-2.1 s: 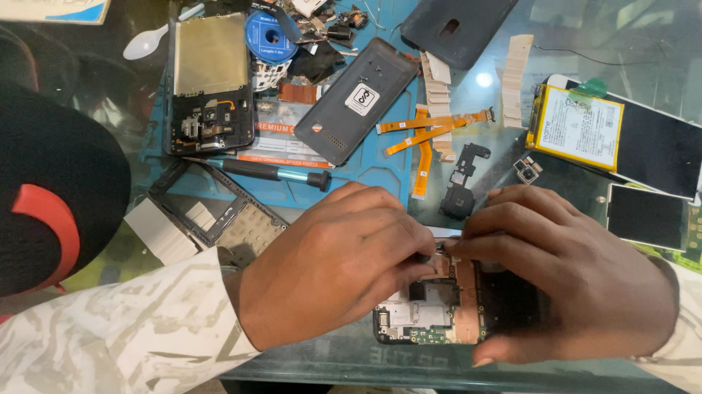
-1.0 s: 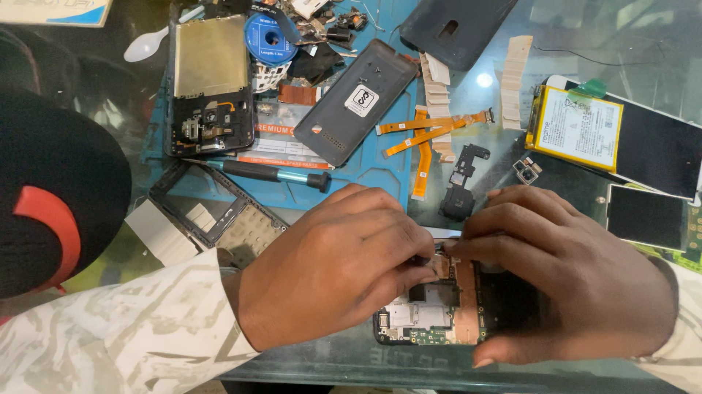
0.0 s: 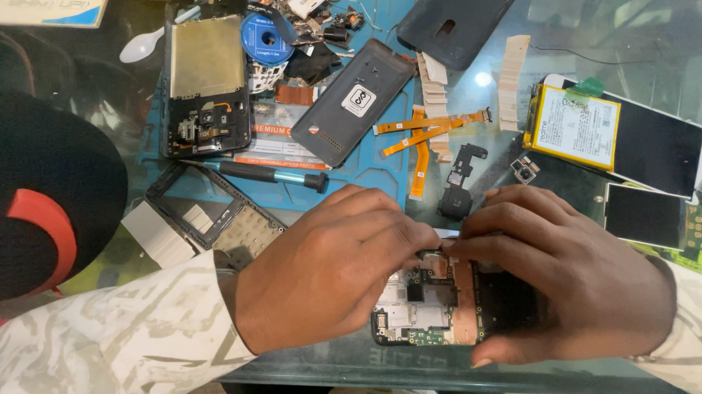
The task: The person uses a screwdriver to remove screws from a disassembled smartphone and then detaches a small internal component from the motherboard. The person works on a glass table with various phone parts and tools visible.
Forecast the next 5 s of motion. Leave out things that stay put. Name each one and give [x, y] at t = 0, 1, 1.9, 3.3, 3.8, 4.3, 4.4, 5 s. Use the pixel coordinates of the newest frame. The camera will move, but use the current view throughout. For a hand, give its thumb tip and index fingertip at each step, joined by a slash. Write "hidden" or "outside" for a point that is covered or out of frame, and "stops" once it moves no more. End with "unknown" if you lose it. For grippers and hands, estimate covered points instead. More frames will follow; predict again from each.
right hand: [481, 368]/[455, 246] [481, 367]/[456, 244] [478, 365]/[456, 243] [473, 350]/[451, 235] stops

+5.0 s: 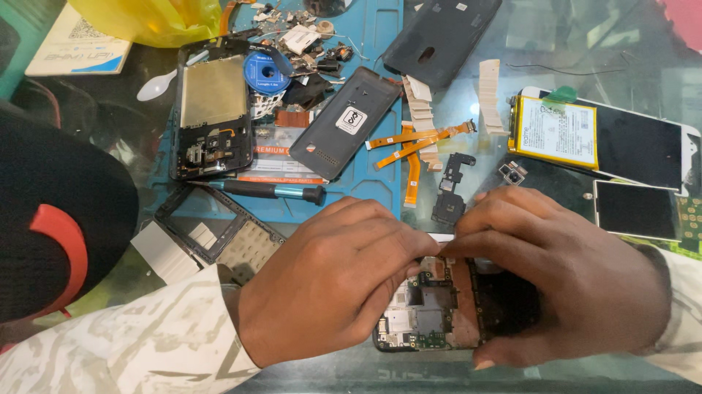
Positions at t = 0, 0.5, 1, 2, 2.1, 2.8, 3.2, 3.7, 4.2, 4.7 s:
small black camera module: hidden hidden [399, 215] [413, 261] [405, 249] [397, 242] [397, 250] [395, 254] [394, 254] [387, 247]
left hand: [400, 274]/[430, 243] [401, 278]/[431, 246] [392, 251]/[347, 143] [415, 280]/[427, 248] [403, 269]/[409, 242] [393, 262]/[395, 240] [396, 268]/[397, 244] [392, 271]/[391, 250] [393, 272]/[389, 250] [403, 267]/[375, 250]

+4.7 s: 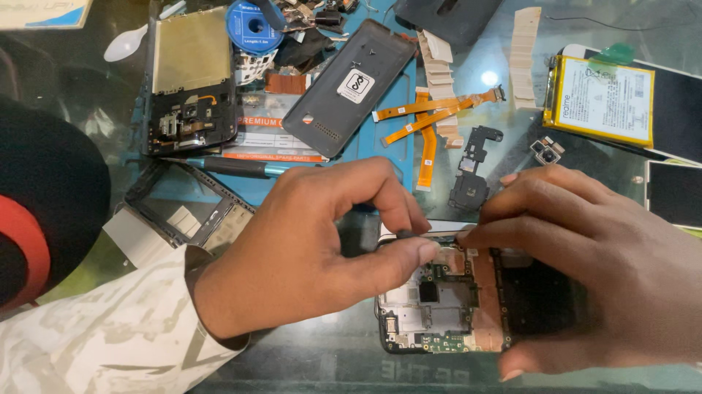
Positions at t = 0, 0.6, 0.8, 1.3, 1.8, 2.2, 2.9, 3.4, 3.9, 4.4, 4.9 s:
small black camera module: [407, 235] [410, 244] [405, 248] [411, 245] [408, 249] [405, 251] [404, 248] [407, 252] stops
left hand: [424, 258]/[393, 238] [424, 265]/[393, 244] [418, 268]/[388, 246] [424, 265]/[397, 244] [417, 270]/[391, 246] [419, 274]/[389, 249] [419, 270]/[387, 249] [422, 274]/[389, 249] stops

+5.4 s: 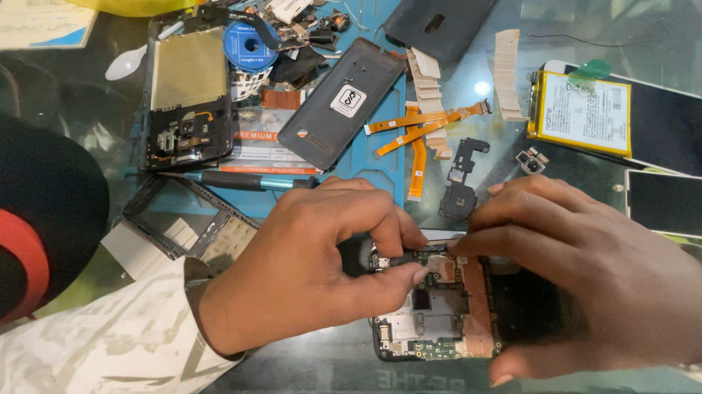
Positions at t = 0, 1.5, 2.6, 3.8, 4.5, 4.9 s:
small black camera module: [400, 259] [436, 254] [447, 254] [441, 249] stops
left hand: [414, 282]/[381, 262] [435, 276]/[446, 246] [450, 278]/[461, 234] [436, 267]/[446, 236] [437, 271]/[446, 237] [437, 274]/[442, 241]
right hand: [501, 381]/[464, 243] outside/[487, 255] outside/[489, 251] outside/[489, 250] outside/[490, 254] outside/[490, 255]

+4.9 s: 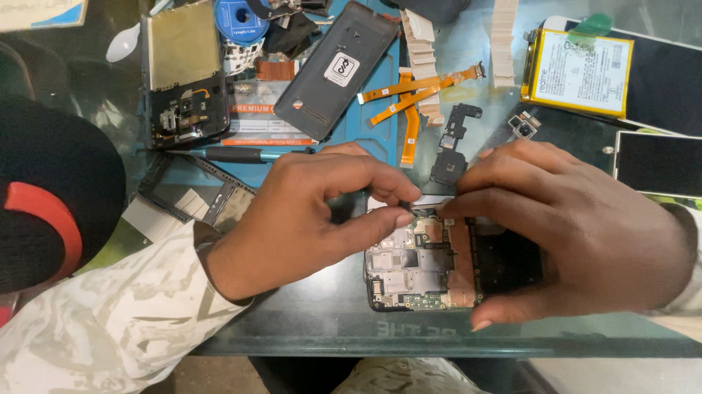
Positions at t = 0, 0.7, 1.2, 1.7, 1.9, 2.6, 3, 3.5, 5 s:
small black camera module: [405, 206] [402, 201] [400, 201] [400, 207] [403, 209] [405, 212] [404, 209] [404, 203] [409, 223]
left hand: [403, 223]/[408, 195] [400, 217]/[405, 194] [389, 213]/[402, 191] [391, 223]/[405, 200] [400, 223]/[401, 201] [408, 231]/[404, 205] [400, 221]/[407, 199] [405, 223]/[404, 189] [406, 234]/[412, 213]

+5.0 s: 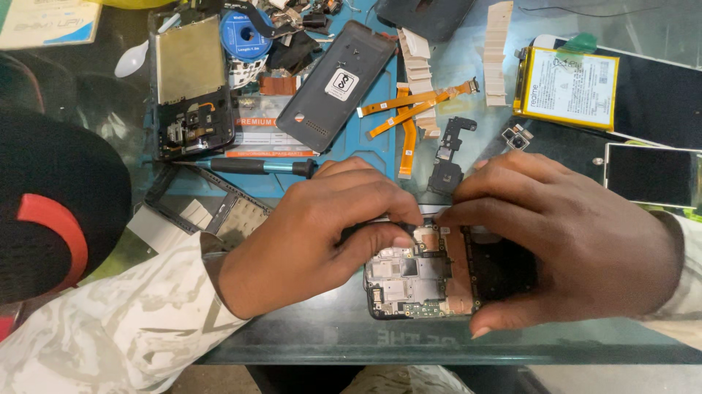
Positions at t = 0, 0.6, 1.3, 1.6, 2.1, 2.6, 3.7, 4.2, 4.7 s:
small black camera module: [408, 229] [409, 222] [407, 225] [405, 227] [403, 215] [406, 223] stops
left hand: [405, 240]/[411, 219] [391, 238]/[421, 213] [397, 237]/[424, 218] [412, 248]/[409, 218] [400, 224]/[413, 207] [400, 229]/[414, 215] [394, 222]/[404, 206] [396, 224]/[404, 207] [384, 224]/[402, 211]

